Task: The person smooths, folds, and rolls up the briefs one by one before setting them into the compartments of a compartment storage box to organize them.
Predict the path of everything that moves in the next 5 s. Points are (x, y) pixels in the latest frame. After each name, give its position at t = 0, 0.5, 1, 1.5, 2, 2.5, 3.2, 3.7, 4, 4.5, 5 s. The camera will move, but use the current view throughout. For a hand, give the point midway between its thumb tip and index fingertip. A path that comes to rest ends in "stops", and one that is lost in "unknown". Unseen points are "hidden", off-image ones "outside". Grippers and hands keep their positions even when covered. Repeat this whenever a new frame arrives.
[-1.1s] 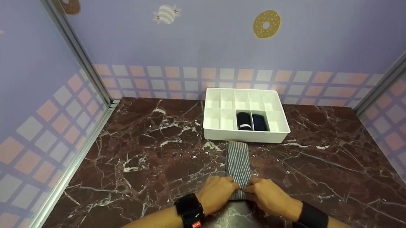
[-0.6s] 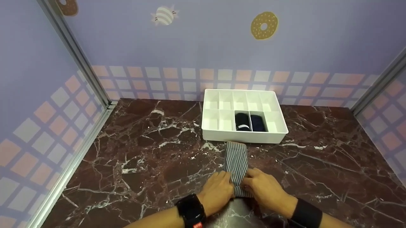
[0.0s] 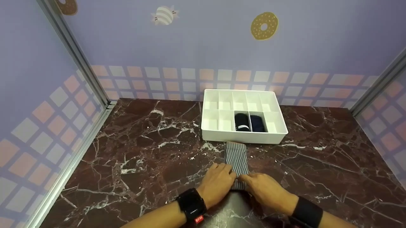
gray striped briefs: (237, 167) (236, 164) (236, 162) (235, 167) (239, 173) (236, 170) (240, 181) (235, 173) (237, 171) (240, 168) (240, 159)
left hand: (231, 177) (230, 175) (230, 172) (226, 175) (230, 173) (227, 173) (229, 177) (225, 174) (228, 169) (228, 169) (234, 168)
right hand: (240, 182) (240, 174) (241, 174) (241, 175) (241, 172) (236, 174) (241, 172) (237, 172) (238, 168) (239, 163) (235, 163)

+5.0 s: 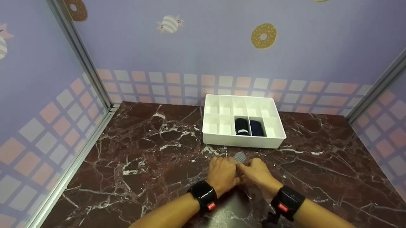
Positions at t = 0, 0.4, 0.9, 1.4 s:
gray striped briefs: (240, 162) (234, 163) (235, 159) (231, 122)
left hand: (234, 171) (233, 167) (230, 166) (217, 172)
right hand: (235, 166) (231, 162) (233, 157) (230, 118)

